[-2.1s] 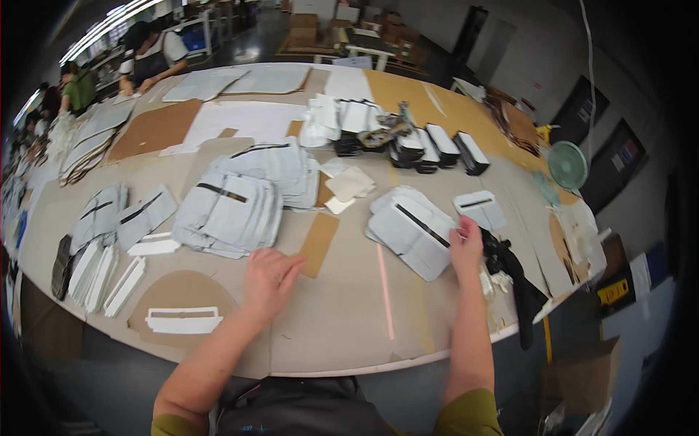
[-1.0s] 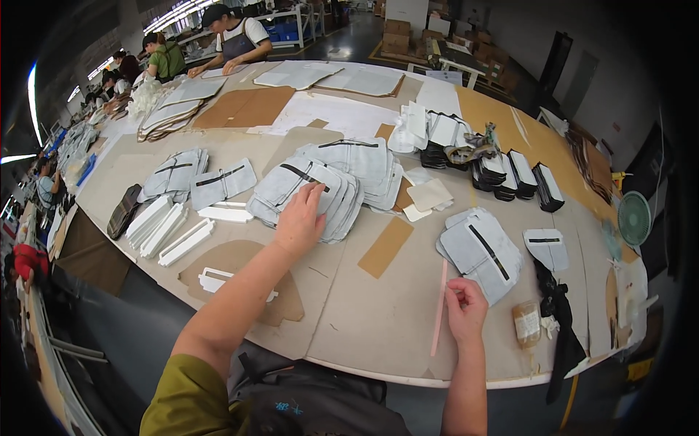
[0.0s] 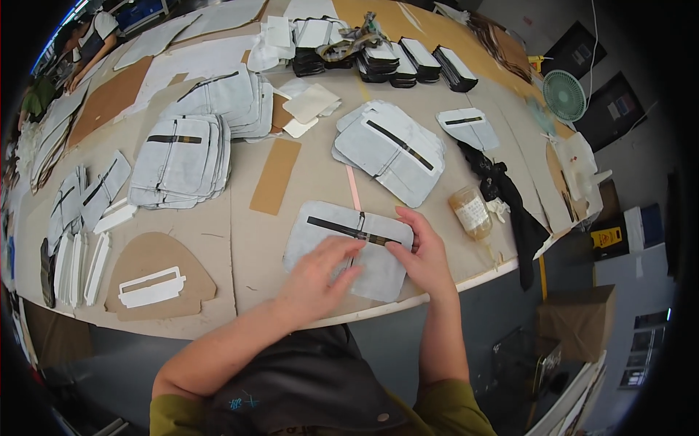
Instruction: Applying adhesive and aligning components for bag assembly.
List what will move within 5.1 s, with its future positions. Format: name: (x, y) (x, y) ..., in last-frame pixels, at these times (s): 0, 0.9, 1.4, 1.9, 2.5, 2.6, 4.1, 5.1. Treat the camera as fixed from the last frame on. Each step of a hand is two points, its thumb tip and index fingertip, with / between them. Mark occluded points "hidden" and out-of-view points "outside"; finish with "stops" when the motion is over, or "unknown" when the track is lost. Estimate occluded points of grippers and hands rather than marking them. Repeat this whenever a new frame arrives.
light grey fabric panel with zipper slot: (349, 249) (358, 254) (362, 256) (363, 256) (357, 256) (341, 246) stops
amber glue squeeze bottle: (471, 213) (471, 213) (471, 213) (471, 213) (471, 213) (471, 213) (73, 241) (74, 252)
left hand: (353, 273)/(352, 227) (338, 290)/(332, 238) (360, 289)/(359, 239) (362, 293)/(356, 240) (323, 280)/(310, 239) (310, 281)/(300, 242) (142, 303)/(136, 305) (140, 306)/(134, 305)
right hand: (388, 243)/(397, 207) (367, 253)/(365, 226) (369, 251)/(370, 224) (373, 243)/(370, 225) (414, 215)/(419, 199) (433, 209)/(441, 193) (89, 247)/(94, 213) (91, 258)/(93, 228)

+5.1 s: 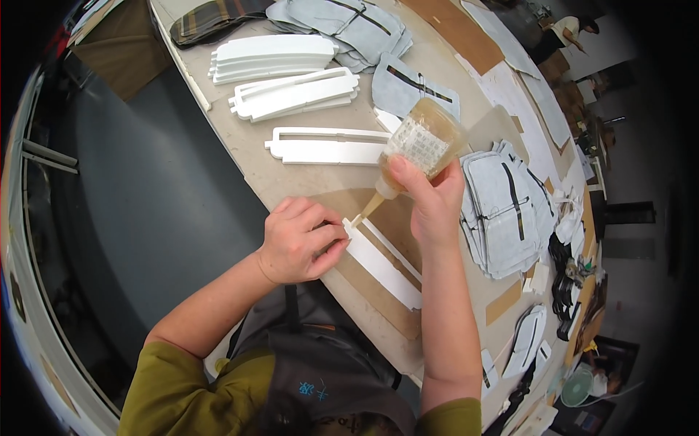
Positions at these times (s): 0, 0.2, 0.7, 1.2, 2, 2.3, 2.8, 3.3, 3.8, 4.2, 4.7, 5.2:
amber glue squeeze bottle: (419, 146) (422, 147) (439, 175) (464, 213) (525, 211) (452, 189) (445, 181) (456, 173) (480, 201) (502, 230) (513, 262) (547, 259)
right hand: (395, 161)/(416, 133) (395, 162)/(417, 135) (410, 191)/(425, 160) (428, 226)/(442, 188) (501, 217)/(508, 177) (405, 205)/(430, 173) (408, 193)/(434, 171) (421, 186)/(439, 163) (441, 215)/(459, 187) (464, 241)/(478, 215) (485, 263)/(498, 246) (560, 265)/(532, 229)

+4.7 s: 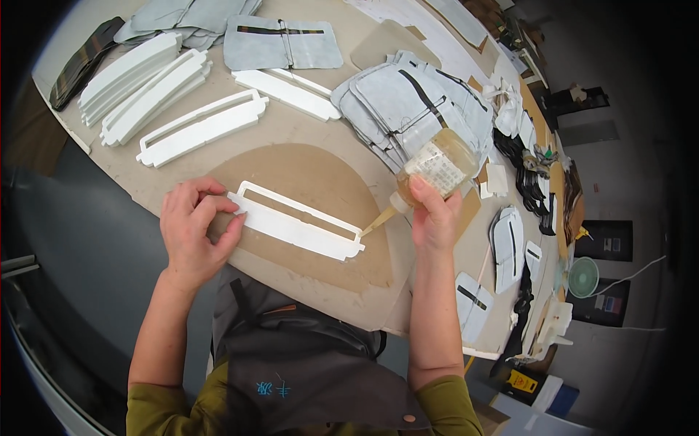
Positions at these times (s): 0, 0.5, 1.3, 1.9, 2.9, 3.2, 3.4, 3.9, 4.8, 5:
amber glue squeeze bottle: (437, 169) (484, 151) (294, 122) (330, 137) (549, 275) (498, 317) (495, 311) (506, 321) stops
thin white slotted reinforcement strip: (297, 223) (297, 223) (297, 223) (297, 223) (297, 223) (297, 223) (297, 223) (297, 223) (283, 215) (283, 214)
left hand: (234, 218)/(226, 210) (238, 216)/(236, 209) (238, 217)/(240, 210) (234, 221)/(237, 210) (219, 220)/(220, 208) (222, 216)/(223, 204) (222, 217)/(222, 200) (225, 224)/(228, 204) (320, 250)/(317, 248) (320, 248)/(315, 248)
right hand: (413, 182)/(425, 159) (505, 156)/(456, 127) (269, 153)/(292, 117) (303, 170)/(324, 131) (555, 281)/(542, 261) (486, 322)/(499, 314) (484, 318)/(501, 311) (396, 283)/(405, 264) (347, 267)/(355, 239) (348, 266)/(358, 240)

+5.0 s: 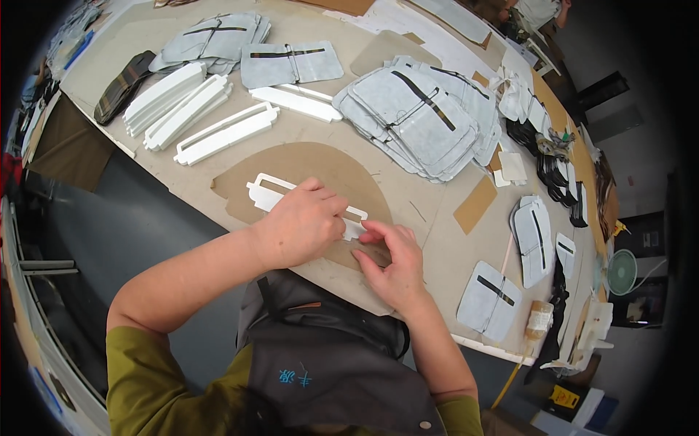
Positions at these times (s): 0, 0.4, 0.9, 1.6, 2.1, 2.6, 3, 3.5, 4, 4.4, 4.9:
thin white slotted reinforcement strip: (297, 205) (301, 205) (342, 189) (226, 28) (499, 123) (482, 158) (494, 259) (509, 278) (498, 289) (483, 284) (481, 285)
left hand: (332, 235)/(327, 236) (336, 234)/(333, 233) (320, 189)/(320, 182) outside (495, 94)/(498, 88) (464, 136)/(471, 128) (485, 249)/(495, 244) (470, 242)/(468, 224) (476, 269)/(469, 266) (463, 260)/(454, 258) (459, 259)/(452, 257)
right hand: (359, 253)/(366, 225) (346, 265)/(343, 249) (333, 267)/(333, 244) (321, 236)/(325, 233) (321, 240)/(327, 236) (395, 258)/(411, 255) (489, 264)/(503, 254) (534, 290)/(538, 288) (520, 294)/(519, 292) (503, 290)/(504, 290) (499, 291)/(503, 293)

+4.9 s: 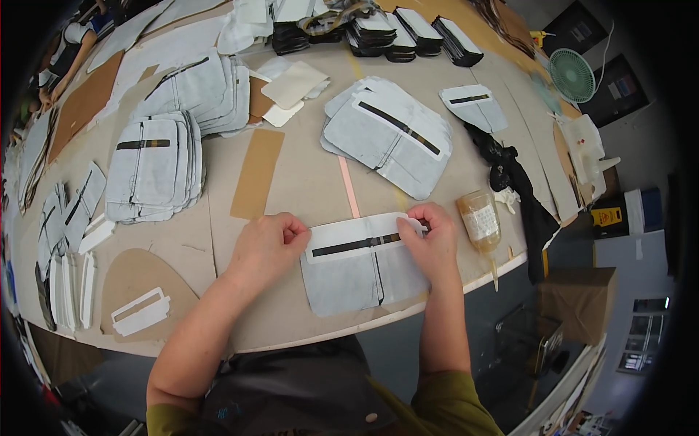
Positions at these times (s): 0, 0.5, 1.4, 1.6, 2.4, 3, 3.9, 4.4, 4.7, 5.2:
thin white slotted reinforcement strip: (363, 237) (364, 237) (364, 237) (365, 237) (368, 232) (374, 229) (377, 229) (377, 229) (376, 229) (368, 232)
left hand: (302, 237)/(297, 239) (304, 240)/(299, 240) (310, 238)/(304, 240) (309, 236)/(303, 239) (294, 232)/(286, 218) (363, 250)/(375, 233) (361, 253)/(373, 233) (359, 254)/(373, 234) (362, 255)/(374, 234) (352, 265)/(362, 239)
right hand: (401, 222)/(409, 219) (402, 224)/(410, 222) (407, 222)/(415, 221) (407, 223)/(415, 221) (407, 220)/(415, 218) (401, 222)/(408, 219) (415, 226)/(420, 214) (416, 229)/(420, 217) (423, 233)/(432, 217) (413, 240)/(415, 229)

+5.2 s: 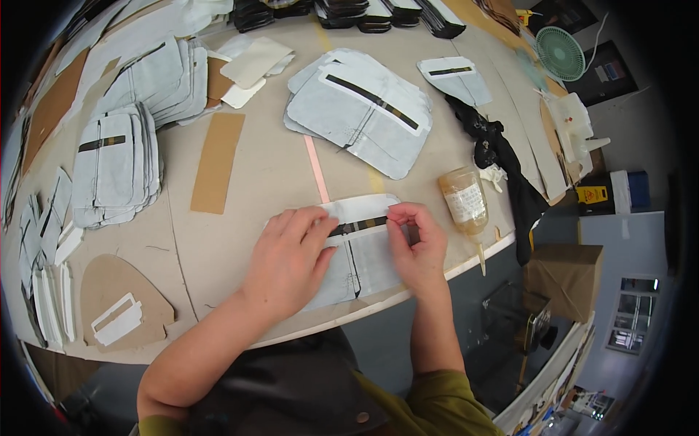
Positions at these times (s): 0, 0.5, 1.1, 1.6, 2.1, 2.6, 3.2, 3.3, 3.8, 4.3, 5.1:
left hand: (326, 254)/(335, 225) (326, 271)/(336, 245) (301, 279)/(308, 258) (280, 277)/(284, 261) (282, 274)/(283, 259) (284, 275)/(286, 261) (283, 276)/(286, 262) (282, 276)/(285, 262) (287, 257)/(290, 244) (279, 252)/(288, 233) (333, 240)/(343, 217)
right hand: (392, 223)/(394, 211) (362, 237)/(360, 220) (347, 237)/(355, 219) (352, 238)/(360, 220) (354, 236)/(363, 220) (306, 219)/(303, 215) (310, 234)/(300, 220) (311, 235)/(299, 222) (312, 244)/(298, 224) (373, 230)/(377, 202) (389, 224)/(398, 194)

